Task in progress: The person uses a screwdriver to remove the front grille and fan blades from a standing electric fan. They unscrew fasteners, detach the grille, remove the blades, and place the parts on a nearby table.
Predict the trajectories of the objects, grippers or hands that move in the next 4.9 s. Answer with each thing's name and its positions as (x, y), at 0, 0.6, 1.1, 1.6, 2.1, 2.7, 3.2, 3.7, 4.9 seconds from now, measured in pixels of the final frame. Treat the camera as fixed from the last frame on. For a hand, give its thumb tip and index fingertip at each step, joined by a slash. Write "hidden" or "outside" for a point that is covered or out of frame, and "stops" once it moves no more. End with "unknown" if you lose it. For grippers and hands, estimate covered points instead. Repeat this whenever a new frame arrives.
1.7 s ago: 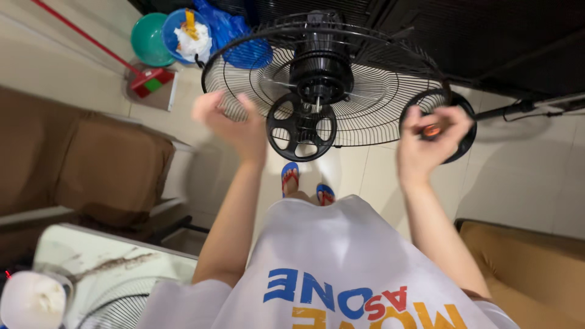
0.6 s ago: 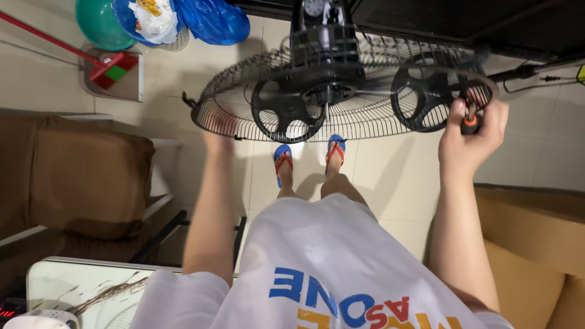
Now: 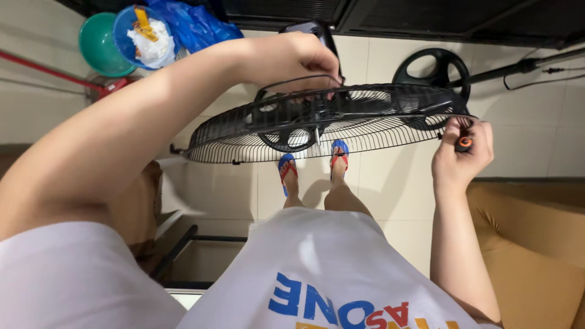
black wire rear fan grille: (329, 121) (338, 104) (347, 77) (340, 69) (340, 69) (340, 69) (341, 67) (338, 69) (351, 78)
orange and black screwdriver: (464, 142) (476, 93) (482, 30) (410, 118) (313, 172) (263, 130) (266, 119) (264, 120) (264, 130)
black plastic lock nut: (322, 84) (322, 84) (322, 84) (322, 84) (322, 84) (335, 71) (338, 73) (330, 72) (328, 90)
black fan motor head: (313, 48) (318, 43) (307, 44) (297, 44) stops
left hand: (342, 80)/(329, 95) (339, 48)/(310, 56) (338, 49)/(321, 60) unknown
right hand: (456, 124)/(453, 130) (468, 81)/(471, 78) (469, 21)/(480, 24) (397, 132)/(405, 110) (345, 141)/(343, 137) (327, 73)/(342, 69) (326, 74)/(342, 65) (321, 86)/(339, 65) (327, 83)/(335, 85)

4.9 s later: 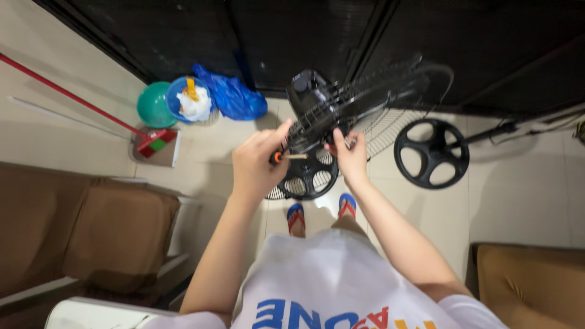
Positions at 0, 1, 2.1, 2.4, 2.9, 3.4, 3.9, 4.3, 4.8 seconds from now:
black wire rear fan grille: (352, 123) (346, 136) stops
left hand: (283, 153)/(290, 121) (280, 157)/(286, 129) stops
right hand: (337, 132)/(345, 134) (332, 150)/(339, 132) (347, 128)/(326, 141) (346, 129)/(333, 132) (345, 129)/(332, 134) (331, 137)/(339, 137) (325, 141)/(340, 136) (329, 151)/(338, 135) (334, 148)/(348, 134)

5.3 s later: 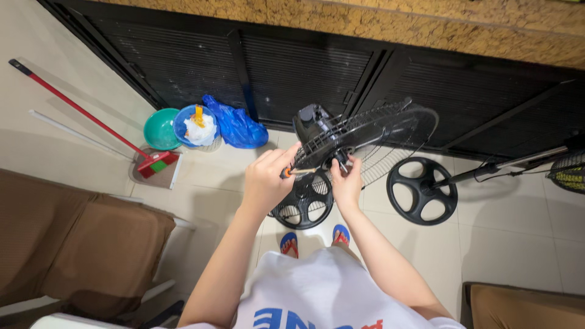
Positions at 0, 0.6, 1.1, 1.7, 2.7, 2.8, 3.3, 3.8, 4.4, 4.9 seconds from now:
right hand: (334, 162)/(345, 158) (338, 169)/(337, 155) (350, 148)/(335, 156) (333, 164)/(344, 153) (333, 160)/(345, 153) (335, 165)/(344, 153) (343, 158)/(351, 152) (332, 158)/(344, 150) (345, 150)/(348, 151) (334, 169)/(332, 157)

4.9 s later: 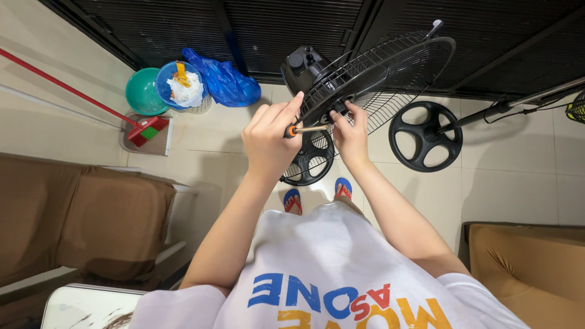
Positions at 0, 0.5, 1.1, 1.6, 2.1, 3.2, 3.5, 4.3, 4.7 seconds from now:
right hand: (336, 125)/(334, 112) (352, 107)/(357, 109) (345, 103)/(351, 105) (338, 108)/(346, 102) (338, 110)/(342, 107) (333, 116)/(351, 104) (350, 103)/(352, 107) (333, 118)/(347, 100) (350, 120)/(351, 118)

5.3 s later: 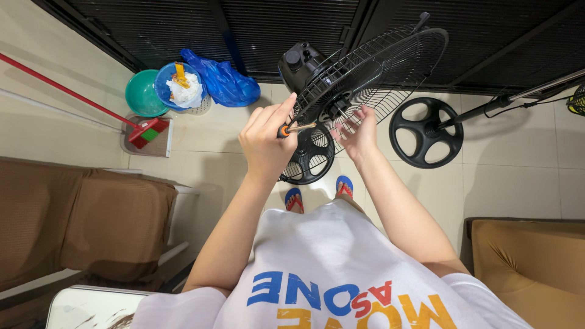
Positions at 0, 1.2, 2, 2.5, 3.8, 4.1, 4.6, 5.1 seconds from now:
black wire rear fan grille: (353, 90) (352, 93) (344, 129) (251, 204) outside outside outside outside
orange and black screwdriver: (288, 131) (288, 134) (283, 181) outside outside outside outside outside
black plastic lock nut: (346, 117) (347, 127) (362, 136) (314, 170) outside outside stops
white wipe: hidden hidden hidden hidden hidden hidden outside (97, 315)
left hand: (292, 124)/(293, 95) (292, 126)/(293, 98) (286, 166)/(284, 145) (206, 306)/(195, 307) outside outside outside outside
right hand: (365, 106)/(355, 108) (338, 129)/(349, 112) (352, 142)/(365, 123) (319, 162)/(313, 142) (148, 297)/(138, 291) outside outside (101, 311)/(83, 322)

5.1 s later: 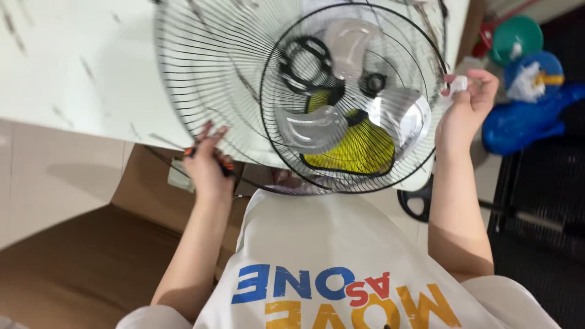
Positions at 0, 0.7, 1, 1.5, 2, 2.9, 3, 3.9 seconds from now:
black wire rear fan grille: (304, 69) (343, 117) (342, 118) (343, 119) (342, 119) (343, 121) (342, 121) (334, 121)
orange and black screwdriver: (192, 154) (240, 154) (238, 146) (240, 139) (241, 138) (245, 135) (245, 136) (238, 144)
white wipe: (456, 86) (439, 144) (456, 115) (365, 63) (352, 91) (335, 101) (326, 103) (299, 116)
left hand: (215, 139)/(211, 123) (254, 146)/(256, 144) (253, 139)/(255, 135) (254, 134)/(256, 131) (255, 132)/(257, 128) (258, 130)/(259, 126) (257, 130)/(259, 127) (251, 138)/(251, 135)
right hand: (455, 88)/(464, 76) (435, 139)/(438, 137) (455, 120)/(464, 103) (372, 73)/(365, 63) (358, 109)/(347, 92) (339, 118)/(334, 98) (330, 121)/(326, 101) (315, 124)/(301, 116)

